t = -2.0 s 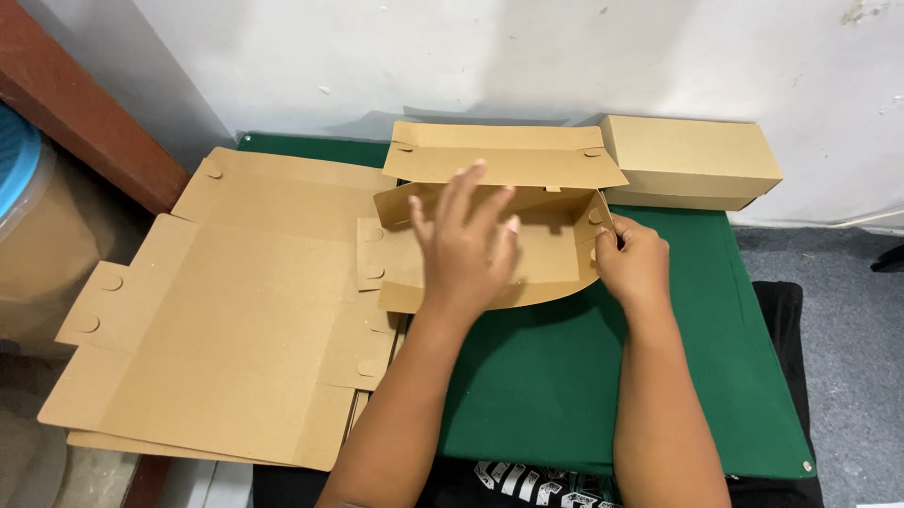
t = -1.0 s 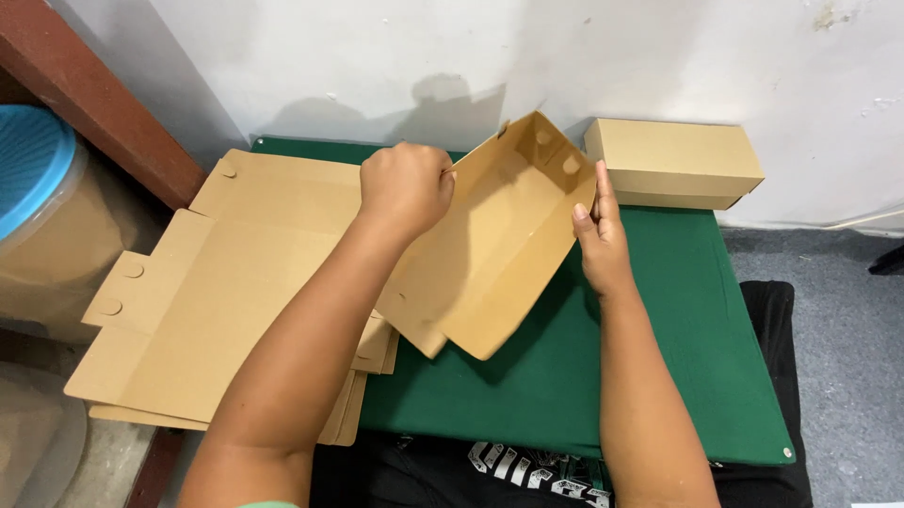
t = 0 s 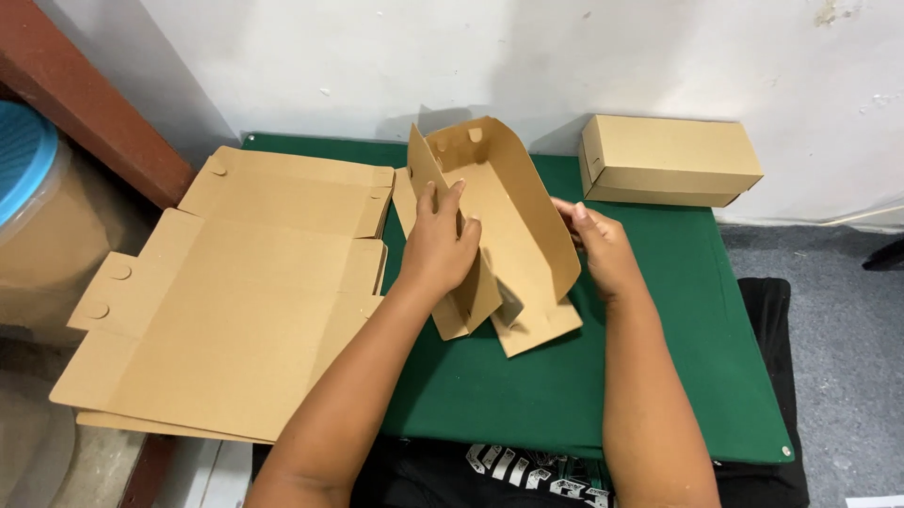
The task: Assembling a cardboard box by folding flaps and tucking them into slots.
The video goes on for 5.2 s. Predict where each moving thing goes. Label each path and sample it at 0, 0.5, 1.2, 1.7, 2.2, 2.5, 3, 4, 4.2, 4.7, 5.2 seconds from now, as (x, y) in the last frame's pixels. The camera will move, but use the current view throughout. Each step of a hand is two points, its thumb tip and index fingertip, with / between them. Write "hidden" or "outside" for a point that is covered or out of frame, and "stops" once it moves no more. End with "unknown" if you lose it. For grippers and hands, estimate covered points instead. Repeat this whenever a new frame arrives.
partly folded brown cardboard box: (487, 230) (493, 215) (496, 201) (502, 191) (497, 181) (486, 181) (476, 178) (488, 173) (487, 163) (463, 176) (463, 182)
left hand: (470, 220)/(458, 186) (491, 225)/(475, 196) (471, 210)/(471, 196) (479, 232)/(429, 194) (538, 299)/(518, 217) (510, 245)/(505, 235) (483, 232)/(477, 227) (514, 239)/(514, 239) (527, 244)/(524, 245) (533, 265)/(530, 263) (495, 247)/(494, 242)
right hand: (579, 205)/(552, 203) (589, 205)/(592, 187) (536, 238)/(532, 228) (557, 216)/(560, 198) (587, 204)/(598, 230) (559, 208)/(581, 224) (514, 255)/(530, 276) (541, 219)/(560, 248) (548, 214)/(556, 241) (536, 235)/(545, 239) (527, 251)/(536, 260)

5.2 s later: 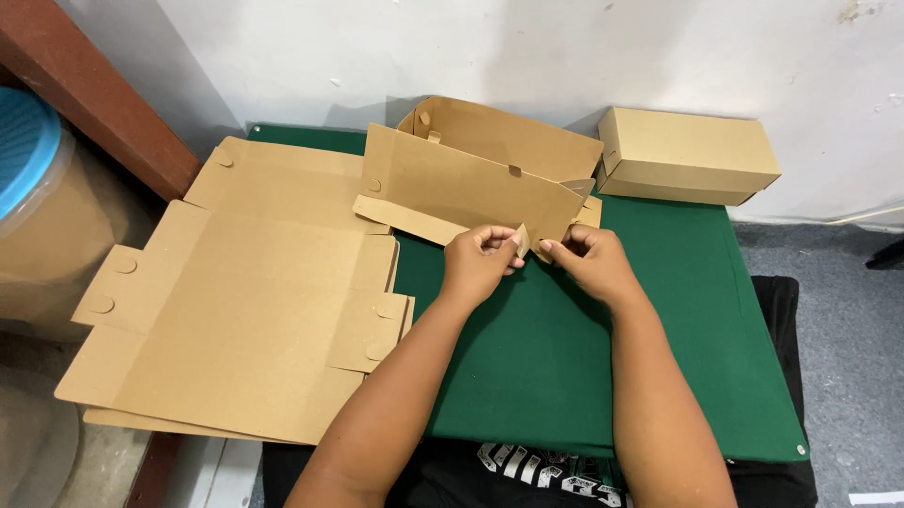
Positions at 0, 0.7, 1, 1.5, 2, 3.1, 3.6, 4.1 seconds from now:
partly folded brown cardboard box: (483, 176) (481, 176) (481, 176) (481, 179) (481, 177) (481, 174) (485, 173) (507, 177)
left hand: (515, 244)/(513, 238) (513, 242)/(515, 240) (512, 243)/(514, 243) (512, 252)/(513, 250) (514, 248)/(515, 244) (523, 266)/(528, 241) (522, 257)/(531, 215) (508, 210)/(506, 152)
right hand: (547, 248)/(556, 258) (539, 261)/(540, 261) (536, 260)/(539, 262) (531, 270)/(535, 271) (532, 265)/(536, 264) (535, 255)/(542, 254) (543, 249)/(556, 245) (553, 257)/(556, 252)

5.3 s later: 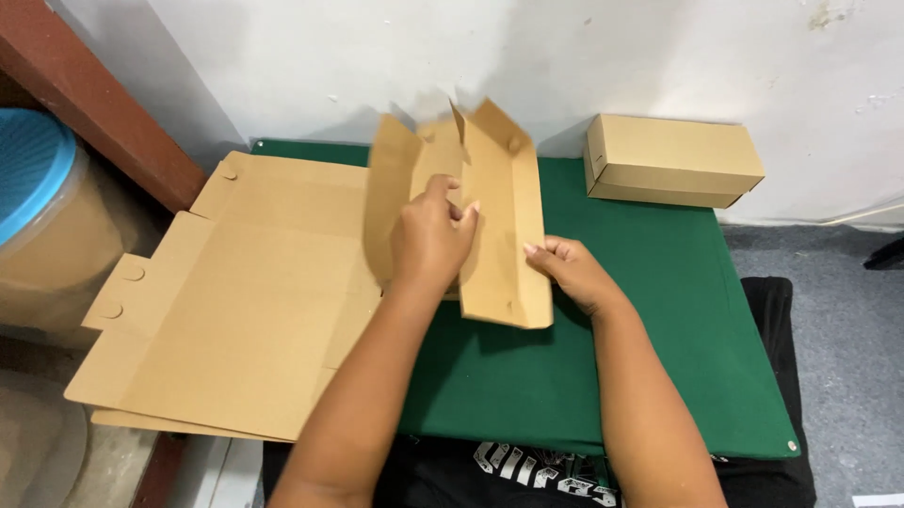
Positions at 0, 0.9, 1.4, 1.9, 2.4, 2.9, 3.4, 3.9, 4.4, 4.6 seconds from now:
partly folded brown cardboard box: (463, 212) (491, 206) (481, 199) (477, 196) (474, 204) (475, 208) (470, 204) (471, 202) (497, 181) (495, 181)
left hand: (472, 214)/(455, 191) (583, 293)/(568, 256) (583, 239)/(570, 251) (567, 198)/(565, 198) (586, 224)/(579, 195) (620, 303)/(592, 190) (579, 219)/(571, 206) (574, 199)/(569, 194) (566, 213)/(556, 208) (547, 214)/(541, 209)
right hand: (532, 250)/(523, 252) (621, 211)/(588, 199) (604, 213)/(576, 187) (603, 237)/(584, 203) (584, 217)/(582, 231) (585, 219)/(594, 240) (577, 214)/(578, 236) (547, 243)/(563, 234) (607, 203)/(608, 197) (588, 205)/(593, 212)

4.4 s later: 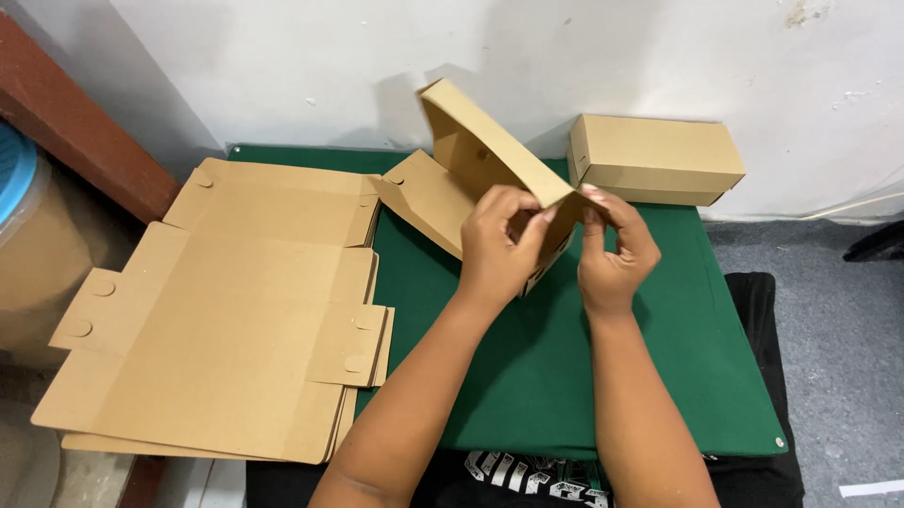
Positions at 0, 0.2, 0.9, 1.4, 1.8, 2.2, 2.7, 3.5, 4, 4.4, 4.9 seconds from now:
partly folded brown cardboard box: (477, 183) (475, 183) (459, 181) (463, 182) (461, 180) (458, 178) (460, 182) (463, 180) (519, 162) (523, 184) (506, 207)
left hand: (550, 215)/(540, 210) (531, 216)/(525, 211) (526, 221)/(508, 208) (534, 224)/(522, 207) (532, 222)/(520, 201) (523, 218)/(522, 200) (525, 224)/(511, 188) (521, 224)/(522, 190) (455, 199)/(456, 177) (416, 191)/(412, 170) (421, 210)/(401, 191)
right hand: (591, 203)/(592, 197) (572, 206)/(577, 214) (552, 226)/(556, 223) (552, 225)/(553, 223) (541, 225)/(544, 219) (537, 228)/(542, 225) (535, 224)/(537, 219) (529, 222)/(560, 190) (643, 201)/(651, 181) (669, 207)/(645, 197) (610, 200)/(595, 205)

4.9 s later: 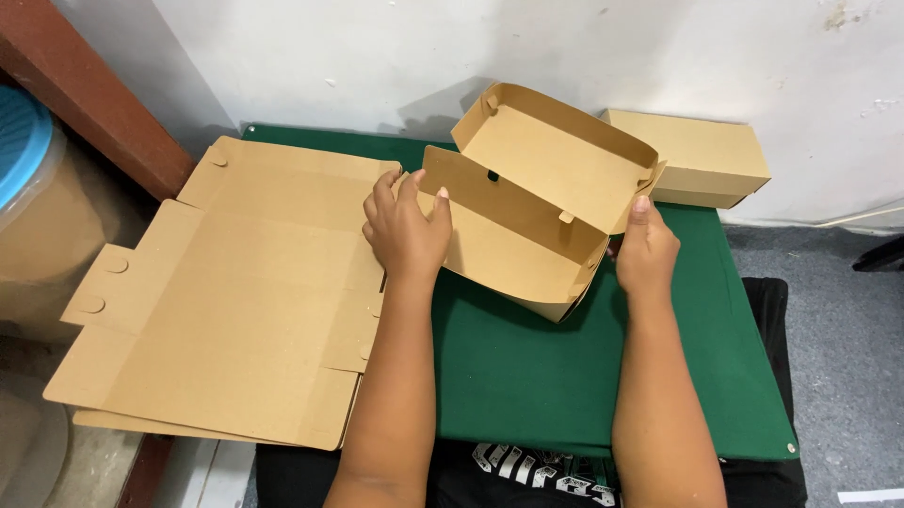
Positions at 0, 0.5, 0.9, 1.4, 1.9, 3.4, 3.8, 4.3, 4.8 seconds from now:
partly folded brown cardboard box: (530, 200) (533, 198) (531, 213) (544, 202) (476, 214) (465, 216) (453, 223) (467, 249) (455, 255)
left hand: (444, 198)/(424, 179) (487, 212)/(487, 181) (498, 194)/(508, 191) (515, 148)/(505, 147) (444, 210)/(413, 150) (520, 257)/(524, 261) (547, 252)/(543, 246) (555, 271)/(556, 262) (543, 271)/(542, 267)
right hand: (638, 198)/(619, 203) (614, 216)/(618, 203) (618, 217)/(619, 198) (631, 213)/(683, 164) (579, 228)/(585, 187) (611, 220)/(604, 199) (603, 224)/(609, 196) (589, 229)/(595, 211) (566, 240)/(582, 217)

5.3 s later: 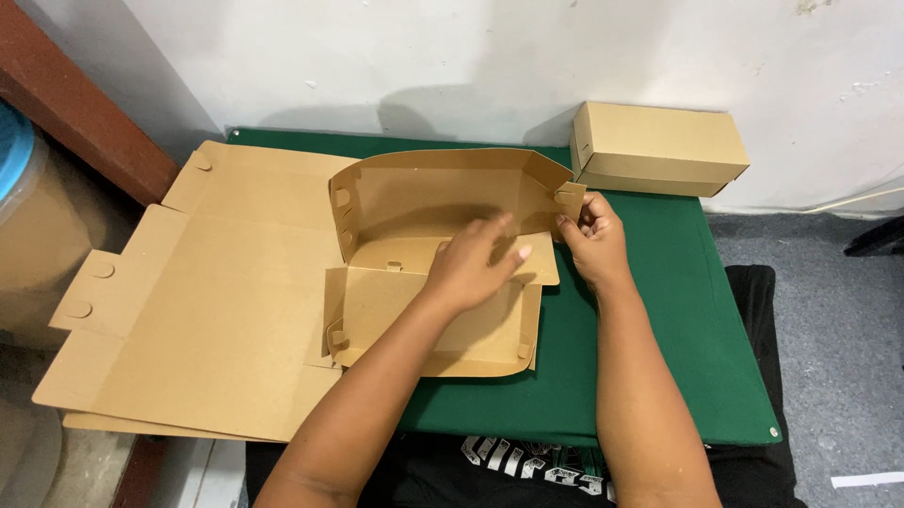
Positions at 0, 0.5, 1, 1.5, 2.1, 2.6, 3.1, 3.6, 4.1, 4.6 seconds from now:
partly folded brown cardboard box: (438, 257) (417, 264) (408, 271) (404, 266) (404, 260) (397, 259) (395, 262) (394, 261) (402, 263) (401, 263)
left hand: (518, 257)/(507, 220) (527, 172)/(507, 191) (500, 208)/(492, 216) (494, 238)/(475, 245) (489, 222)/(480, 221) (482, 215)/(477, 213) (485, 209)/(480, 189) (468, 217)/(471, 207) (482, 225)/(481, 214) (478, 224)/(476, 219)
right hand: (559, 216)/(563, 201) (545, 227)/(551, 218) (557, 211)/(553, 220) (573, 195)/(565, 206) (574, 199)/(563, 212) (513, 227)/(519, 233) (492, 241)/(496, 248) (533, 213)/(537, 215) (510, 227)/(518, 235) (502, 227)/(509, 236)

